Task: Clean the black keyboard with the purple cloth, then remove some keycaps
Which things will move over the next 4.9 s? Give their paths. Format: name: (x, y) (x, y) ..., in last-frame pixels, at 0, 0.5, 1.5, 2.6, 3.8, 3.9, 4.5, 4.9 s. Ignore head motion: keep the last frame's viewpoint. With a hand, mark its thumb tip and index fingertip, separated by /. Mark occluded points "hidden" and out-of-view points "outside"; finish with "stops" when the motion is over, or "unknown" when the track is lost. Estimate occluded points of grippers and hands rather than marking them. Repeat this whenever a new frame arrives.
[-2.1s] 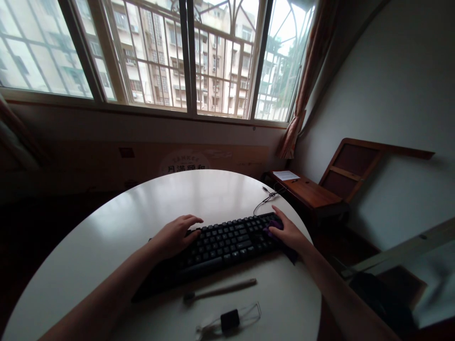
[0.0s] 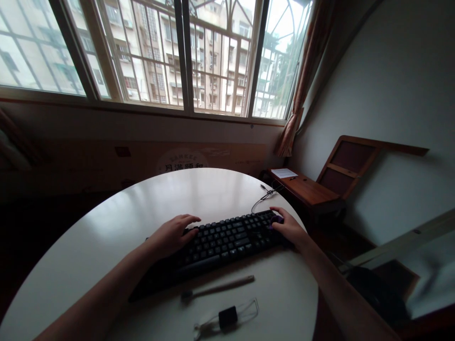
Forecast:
purple cloth: (278, 222) (278, 221) (284, 222) (283, 220) (285, 222) (285, 223) (288, 227) (289, 228)
right hand: (273, 225)/(269, 208) (272, 224)/(271, 205) (284, 213)/(283, 211) (278, 224)/(275, 206) (280, 222)/(277, 206) (280, 223)/(276, 206) stops

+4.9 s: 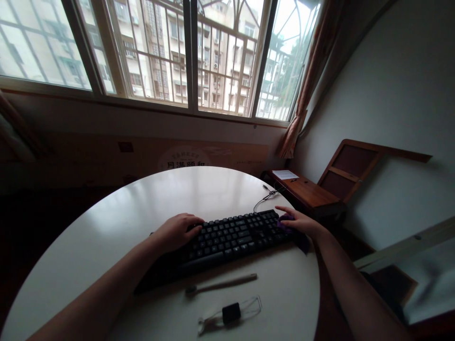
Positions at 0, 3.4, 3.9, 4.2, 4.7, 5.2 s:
purple cloth: (291, 228) hidden hidden hidden (162, 274) (157, 275)
left hand: (200, 228)/(207, 226) (166, 212)/(168, 218) (168, 212)/(168, 217) (175, 213)/(168, 224) (180, 220)/(174, 232) (182, 223)/(174, 235)

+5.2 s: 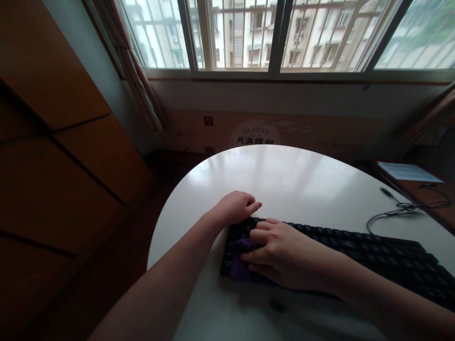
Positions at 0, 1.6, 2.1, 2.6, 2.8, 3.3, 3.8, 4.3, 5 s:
purple cloth: (242, 260) (237, 255) (238, 254) (239, 256) (240, 256) (239, 257) (290, 278) (281, 271) (274, 287)
right hand: (250, 268)/(246, 267) (255, 268)/(262, 272) (252, 266)/(261, 268) (252, 271)/(251, 265) (253, 267)/(247, 262) (250, 267)/(254, 266) (294, 265)/(288, 273) (288, 254)/(292, 261) (268, 265)/(262, 268)

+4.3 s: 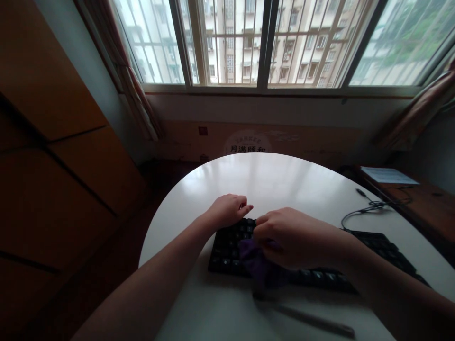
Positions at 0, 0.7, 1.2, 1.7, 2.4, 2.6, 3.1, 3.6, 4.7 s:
purple cloth: (260, 262) (253, 277) (269, 281) (250, 269) (246, 274) (246, 272) (248, 269) (254, 270) (268, 255)
right hand: (267, 247)/(270, 253) (249, 258)/(244, 261) (256, 269)/(245, 270) (243, 248)/(237, 259) (241, 262)/(248, 269) (240, 253)/(247, 262) (244, 256)/(237, 263) (253, 256)/(253, 264) (278, 236)/(271, 234)

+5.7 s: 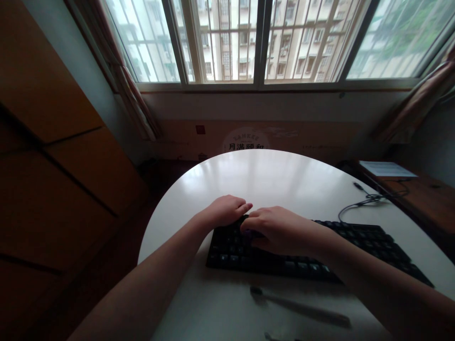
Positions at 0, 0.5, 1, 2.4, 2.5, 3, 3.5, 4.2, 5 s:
purple cloth: (255, 238) (246, 246) (247, 252) (251, 240) (259, 247) (248, 240) (264, 246) (258, 249) (256, 244)
left hand: (252, 207)/(243, 215) (253, 207)/(243, 216) (253, 207)/(243, 215) (252, 206)/(243, 216) (252, 206)/(243, 216) (260, 213)/(249, 218) stops
right hand: (256, 241)/(250, 240) (245, 244)/(242, 249) (246, 250)/(251, 259) (257, 243)/(254, 245) (263, 235)/(259, 234) (251, 250)/(244, 251) (271, 252)/(256, 245) (255, 249)/(249, 246) (256, 252)/(250, 252)

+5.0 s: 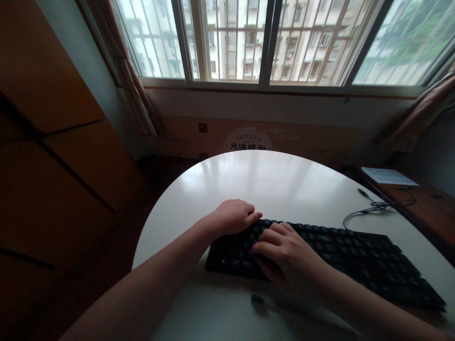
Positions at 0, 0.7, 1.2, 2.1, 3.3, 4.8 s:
purple cloth: (259, 249) (255, 248) (254, 247) (274, 252) (263, 262) (258, 260)
right hand: (258, 257)/(252, 258) (255, 255)/(257, 264) (253, 259)/(255, 268) (271, 250)/(265, 251) (265, 264)/(260, 262) (264, 261)/(267, 271)

